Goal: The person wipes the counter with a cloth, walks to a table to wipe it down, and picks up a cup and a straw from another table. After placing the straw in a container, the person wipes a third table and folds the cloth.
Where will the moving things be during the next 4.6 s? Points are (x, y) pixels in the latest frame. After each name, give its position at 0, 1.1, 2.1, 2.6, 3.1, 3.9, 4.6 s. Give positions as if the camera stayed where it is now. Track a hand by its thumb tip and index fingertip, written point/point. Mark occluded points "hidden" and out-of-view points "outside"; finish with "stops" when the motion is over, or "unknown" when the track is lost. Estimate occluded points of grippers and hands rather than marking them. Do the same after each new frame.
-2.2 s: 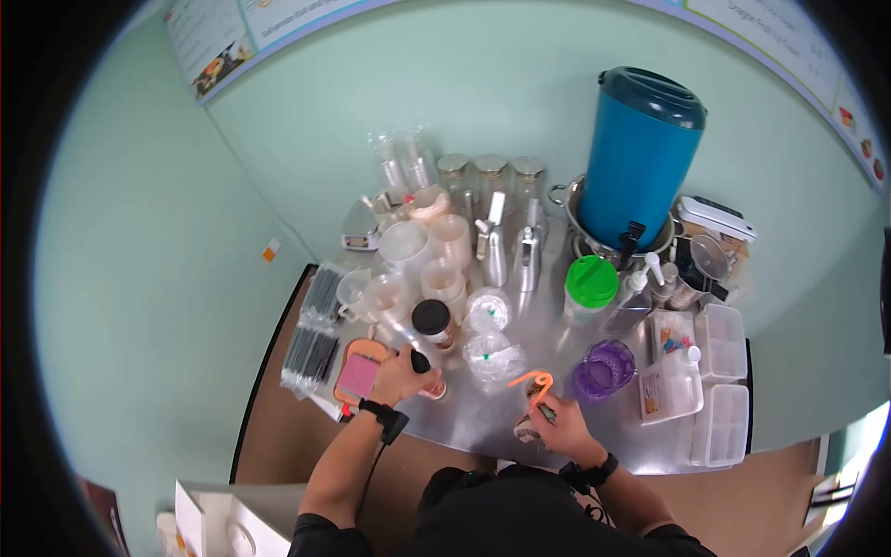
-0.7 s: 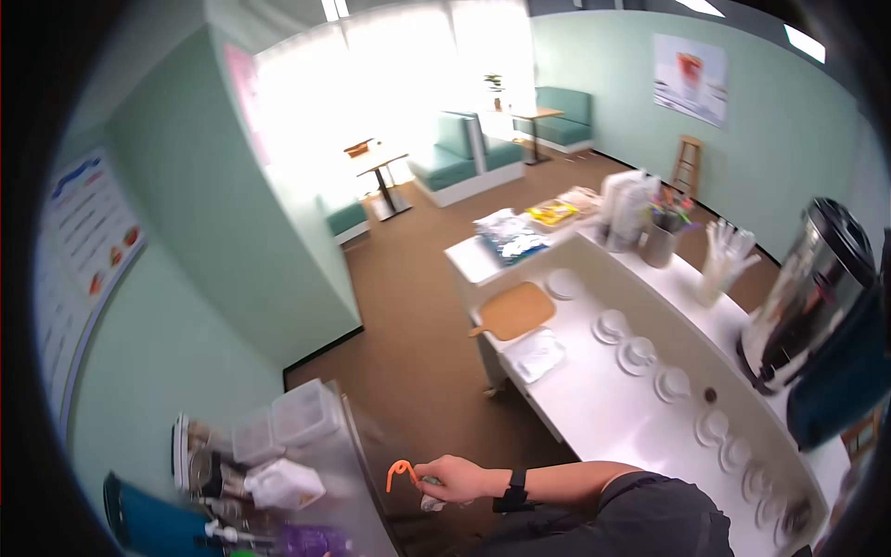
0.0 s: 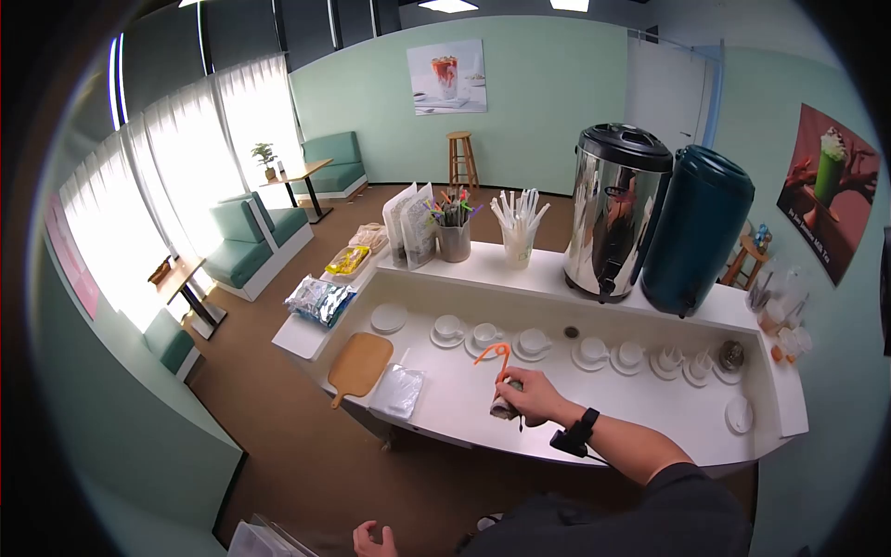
orange looped straw: (498, 354) (462, 196) (452, 203) (452, 203) hidden hidden hidden
green and gray cloth: (508, 393) hidden (380, 360) (269, 400) (216, 380) (203, 337) (200, 299)
pinkish-brown cloth with loop: (503, 408) (472, 241) (385, 370) (274, 409) (219, 384) (204, 341) (200, 302)
left hand: (388, 529)/(373, 523) (353, 506)/(345, 505) (280, 467)/(278, 468) (221, 457)/(220, 457) (179, 419)/(178, 420) (160, 361)/(160, 363) (162, 327)/(163, 329)
right hand: (501, 387)/(499, 386) (460, 214)/(464, 213) (375, 338)/(376, 343) (259, 380)/(264, 384) (212, 364)/(214, 369) (203, 323)/(204, 327) (202, 289)/(201, 292)

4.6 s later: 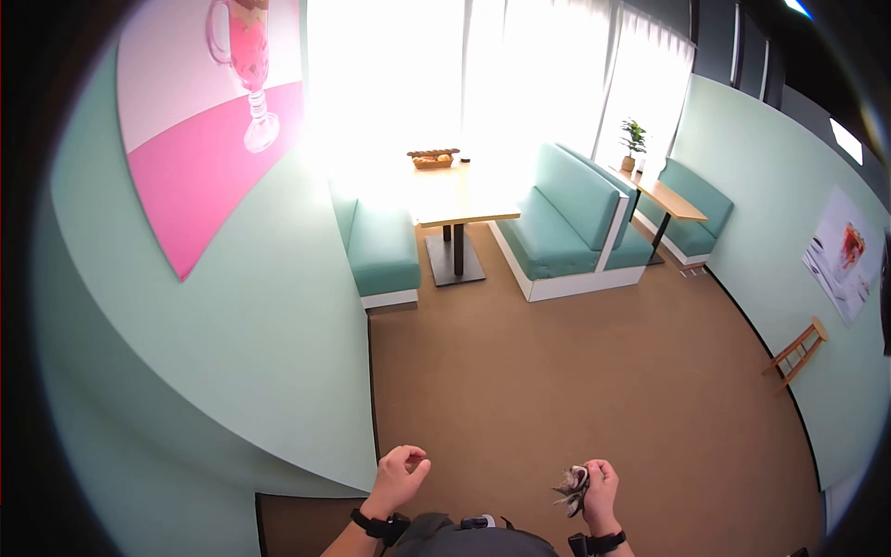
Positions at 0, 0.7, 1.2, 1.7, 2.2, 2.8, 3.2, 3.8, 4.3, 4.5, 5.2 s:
green and gray cloth: (575, 483) (537, 345) (525, 274) (498, 235) (486, 205) (456, 192) (457, 193) (457, 204) (469, 197) stops
pinkish-brown cloth with loop: (571, 494) (531, 347) (521, 273) (499, 232) (488, 200) (453, 189) (452, 191) hidden hidden hidden hidden
left hand: (426, 462)/(421, 457) (414, 298)/(411, 297) (428, 243)/(425, 245) (424, 228)/(421, 231) (433, 192)/(431, 195) (441, 190)/(438, 192) (443, 190)/(441, 191) (445, 190)/(442, 190) (444, 193)/(443, 193) (443, 193)/(442, 192) (438, 174)/(442, 175)
right hand: (592, 462)/(585, 467) (553, 330)/(545, 334) (537, 264)/(531, 266) (507, 226)/(500, 226) (494, 198)/(492, 199) (451, 195)/(457, 192) (450, 196)/(457, 191) (451, 203)/(457, 204) (465, 195)/(473, 193) (469, 193)/(478, 193) (420, 178)/(427, 179)

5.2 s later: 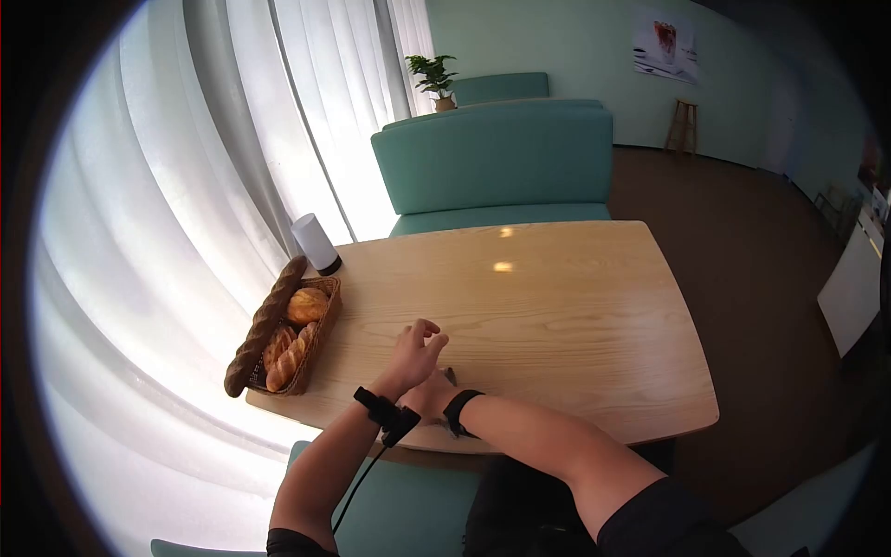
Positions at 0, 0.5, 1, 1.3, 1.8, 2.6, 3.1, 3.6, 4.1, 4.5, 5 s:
green and gray cloth: (579, 273) (573, 276) (581, 248) (509, 287) (593, 266) (552, 339) (562, 333) (571, 335) (591, 308) (606, 285) (611, 265)
left hand: (441, 337)/(431, 329) (440, 324)/(412, 311) (438, 294)/(401, 292) (432, 302)/(396, 295) (501, 312)/(484, 289) (530, 346)/(523, 318) (514, 327)/(513, 313) (504, 331)/(504, 322) (565, 323)/(550, 300) (574, 274)/(579, 254) (585, 235)/(578, 232)
right hand: (394, 412)/(393, 388) (559, 278)/(569, 260) (573, 248)/(584, 234) (493, 302)/(494, 280) (580, 274)/(590, 254) (573, 346)/(566, 337) (605, 336)/(606, 330) (622, 334)/(607, 325) (597, 296)/(592, 290) (599, 242)/(601, 229) (617, 235)/(617, 226)

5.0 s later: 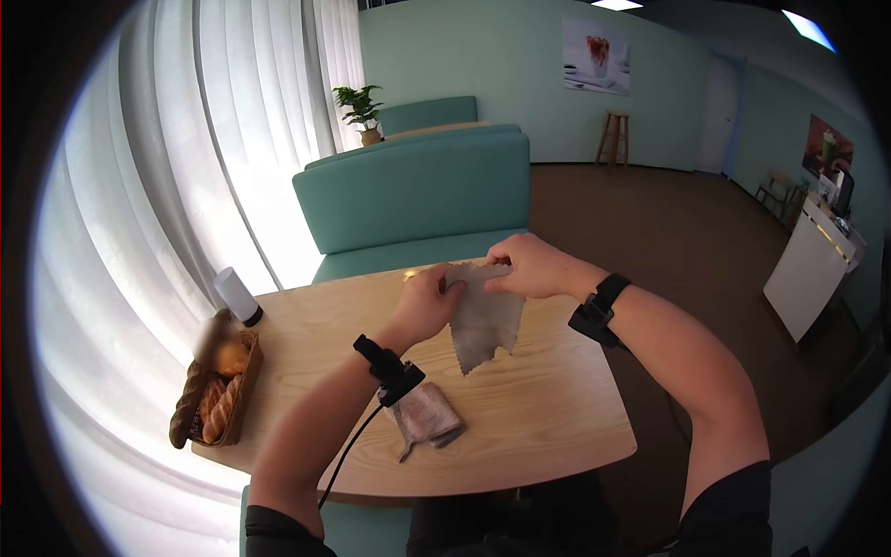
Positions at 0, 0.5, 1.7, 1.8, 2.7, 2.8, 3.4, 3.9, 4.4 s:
green and gray cloth: (482, 319) (491, 359) (506, 387) (507, 396) (507, 396) (507, 396) (507, 396) (507, 396) (522, 387)
pinkish-brown cloth with loop: (426, 416) (426, 416) (426, 416) (424, 407) (397, 400) (398, 406) (407, 386) (441, 416) (460, 409)
left hand: (461, 286)/(456, 282) (461, 336)/(452, 338) (404, 399)/(393, 393) (406, 396)/(397, 394) (408, 405)/(410, 389) (418, 408)/(419, 394) (410, 393)/(400, 390) (431, 399)/(419, 399) (484, 370)/(491, 380)
right hand: (489, 286)/(492, 275) (521, 326)/(511, 314) (489, 399)/(485, 382) (467, 403)/(458, 383) (451, 397)/(457, 386) (453, 401)/(457, 392) (460, 387)/(465, 378) (484, 388)/(477, 370) (531, 374)/(534, 362)

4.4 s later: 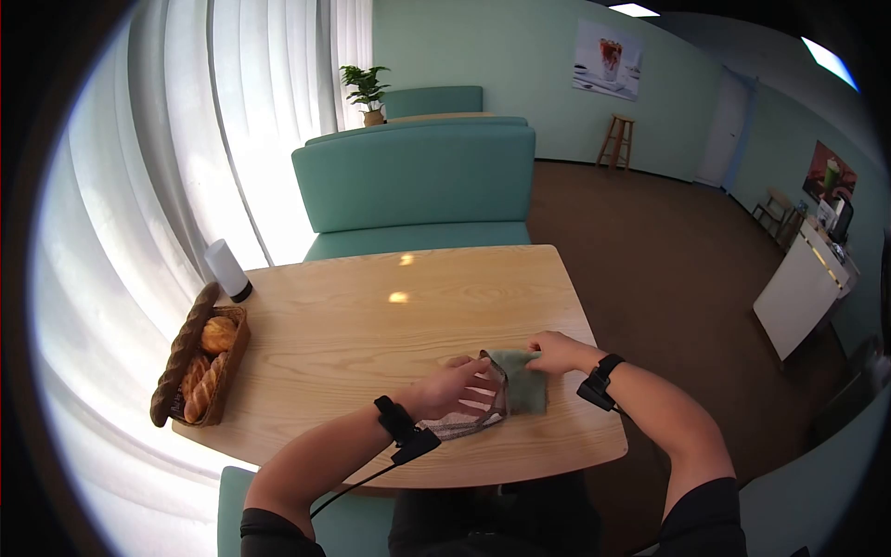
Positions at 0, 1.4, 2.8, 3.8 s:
green and gray cloth: (519, 382) (490, 391) (483, 400) (453, 445)
pinkish-brown cloth with loop: (469, 402) (539, 394) (527, 367) hidden
left hand: (486, 362)/(490, 373) (461, 386)/(460, 383) (453, 389)/(444, 382) (468, 387)/(457, 375)
right hand: (529, 368)/(532, 357) (501, 369)/(500, 356) (534, 358)/(535, 334) (449, 450)/(442, 413)

